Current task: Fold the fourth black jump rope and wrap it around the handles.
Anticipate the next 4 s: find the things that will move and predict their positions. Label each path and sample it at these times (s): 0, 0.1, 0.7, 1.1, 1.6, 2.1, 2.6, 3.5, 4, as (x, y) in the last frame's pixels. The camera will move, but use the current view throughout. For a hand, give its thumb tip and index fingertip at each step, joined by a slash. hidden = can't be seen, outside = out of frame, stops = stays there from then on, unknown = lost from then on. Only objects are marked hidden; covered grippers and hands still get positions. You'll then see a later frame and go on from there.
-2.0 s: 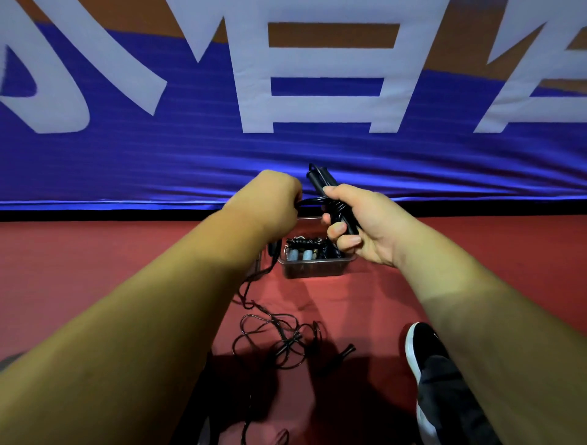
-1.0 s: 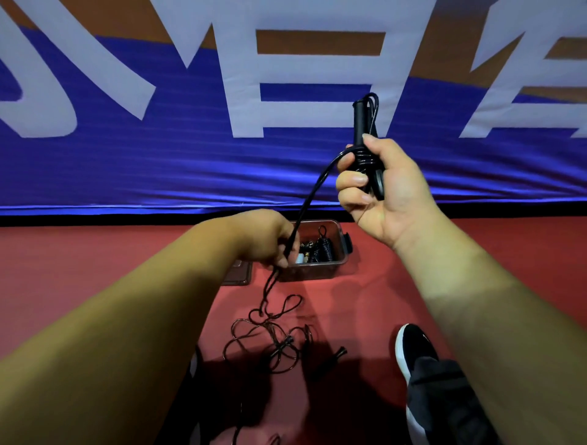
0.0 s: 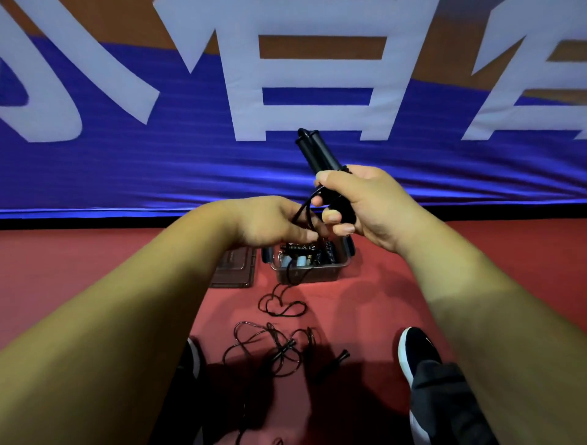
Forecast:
black jump rope: (330, 182) (333, 181) (335, 189) (313, 213) (315, 264) (343, 228) (353, 204) (339, 210) (343, 199)
left hand: (312, 239)/(325, 236) (311, 236)/(322, 239) (304, 228)/(313, 230) (291, 224)/(296, 222) (305, 232)/(314, 222) (318, 226)/(329, 217) (329, 232)/(310, 224) (310, 219)/(313, 237) (300, 257)/(318, 250)
right hand: (319, 179)/(324, 186) (323, 180)/(328, 187) (324, 187)/(331, 197) (303, 215)/(302, 227) (307, 275)/(297, 274) (338, 244)/(342, 254) (345, 217)/(343, 229) (323, 209)/(328, 215) (328, 185)/(330, 198)

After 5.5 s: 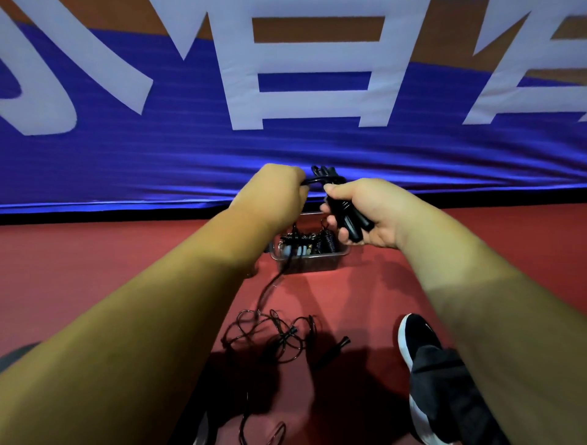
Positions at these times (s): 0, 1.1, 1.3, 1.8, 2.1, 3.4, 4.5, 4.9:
black jump rope: (340, 203) (338, 202) (343, 203) (340, 196) (349, 187) (361, 162) (341, 192) (343, 199)
left hand: (302, 185)/(292, 195) (296, 221)/(309, 225) (299, 210)/(306, 207) (310, 207)/(284, 218) (303, 232)/(305, 223) (267, 272)/(240, 273) (312, 213)/(312, 211) (310, 224)/(311, 237)
right hand: (323, 193)/(323, 204) (319, 180)/(323, 194) (324, 179)/(327, 195) (316, 178)/(322, 192) (328, 168)/(333, 182) (351, 136)/(352, 151) (318, 174)/(323, 191) (318, 182)/(324, 196)

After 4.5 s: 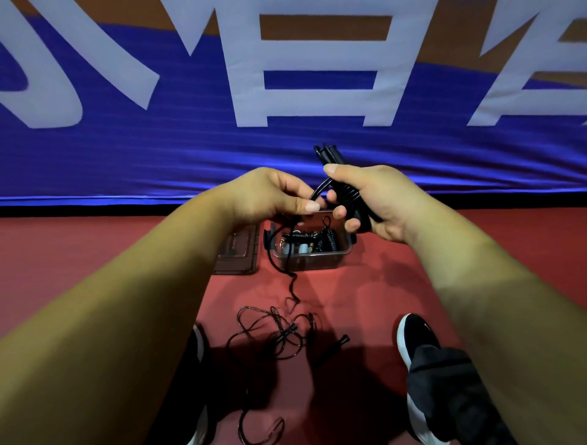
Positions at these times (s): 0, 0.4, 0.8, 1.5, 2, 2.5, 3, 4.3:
black jump rope: (346, 190) (348, 197) (331, 250) (313, 207) (344, 195) (355, 193) (344, 187) (317, 221)
left hand: (316, 210)/(316, 208) (314, 221)/(314, 234) (294, 238)/(309, 239) (299, 209)/(292, 195) (307, 230)/(322, 221) (323, 191)/(323, 204) (319, 165)/(320, 191) (306, 210)/(320, 208)
right hand: (323, 171)/(327, 189) (323, 178)/(329, 193) (299, 241)/(308, 267) (309, 222)/(313, 229) (334, 205)/(333, 212) (346, 164)/(341, 186) (337, 160)/(327, 177) (318, 233)/(326, 224)

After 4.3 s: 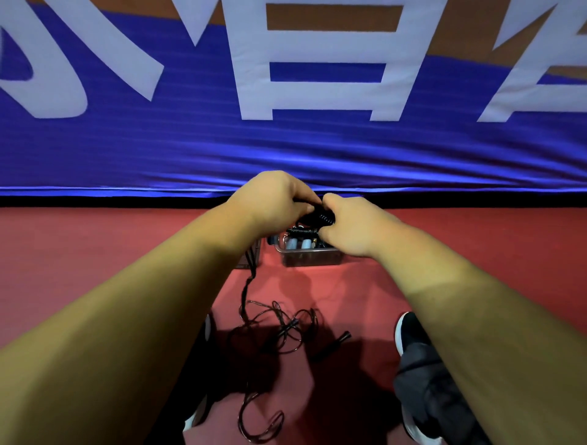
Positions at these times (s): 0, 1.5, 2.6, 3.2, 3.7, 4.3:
black jump rope: (320, 217) (339, 203) (328, 209) (326, 261) (330, 209) (339, 210)
left hand: (309, 205)/(324, 204) (316, 198)/(315, 220) (302, 222)/(309, 236) (298, 218)/(307, 218) (311, 205)/(320, 202) (307, 220)/(291, 219)
right hand: (322, 229)/(329, 220) (322, 180)/(330, 193) (314, 188)/(320, 209) (295, 250)/(306, 267) (318, 213)/(326, 221) (327, 171)/(327, 195)

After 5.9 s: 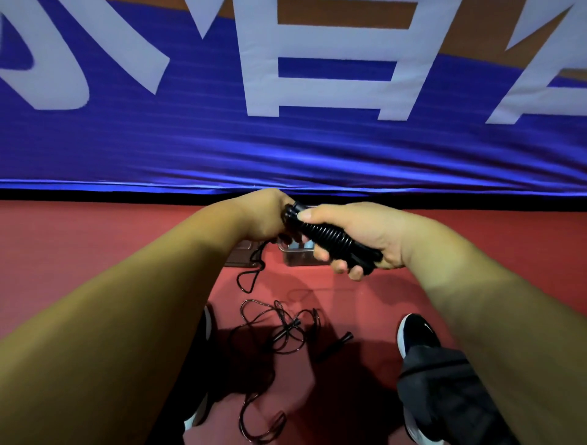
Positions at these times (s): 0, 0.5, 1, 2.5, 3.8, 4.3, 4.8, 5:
black jump rope: (330, 239) (334, 254) (340, 235) (341, 214) (339, 263) (347, 252) (348, 239) (351, 244)
left hand: (294, 230)/(303, 234) (304, 223)/(320, 220) (301, 226)/(292, 204) (317, 218)/(307, 210) (306, 236)/(320, 231) (307, 215)/(330, 216) (328, 194)/(315, 220) (322, 164)/(321, 209)
right hand: (300, 216)/(304, 242) (304, 235)/(312, 248) (316, 209)/(322, 219) (318, 178)/(314, 208) (298, 250)/(325, 277) (309, 227)/(318, 245) (321, 211)/(327, 226) (321, 211)/(329, 227)

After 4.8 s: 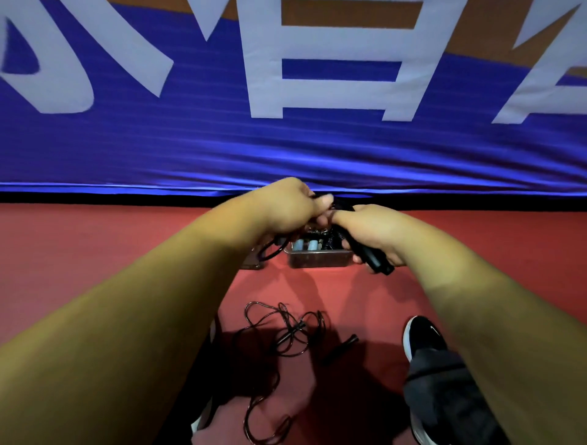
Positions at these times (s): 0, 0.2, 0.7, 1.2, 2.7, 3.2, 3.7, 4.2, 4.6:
black jump rope: (355, 242) (358, 247) (331, 234) (355, 250) (359, 217) (352, 214) (361, 204) (360, 214) (367, 223)
left hand: (334, 197)/(321, 223) (328, 167)/(328, 212) (323, 219)/(322, 239) (347, 229)/(328, 232) (314, 230)/(324, 234) (318, 223)/(326, 225) (330, 216)/(315, 215) (323, 161)/(302, 189) (314, 163)/(289, 187)
right hand: (327, 214)/(334, 229) (327, 214)/(335, 230) (317, 242)/(331, 236) (323, 235)/(326, 235) (343, 187)/(340, 205) (336, 179)/(337, 199) (345, 171)/(343, 194) (346, 180)/(346, 198) (360, 191)/(356, 205)

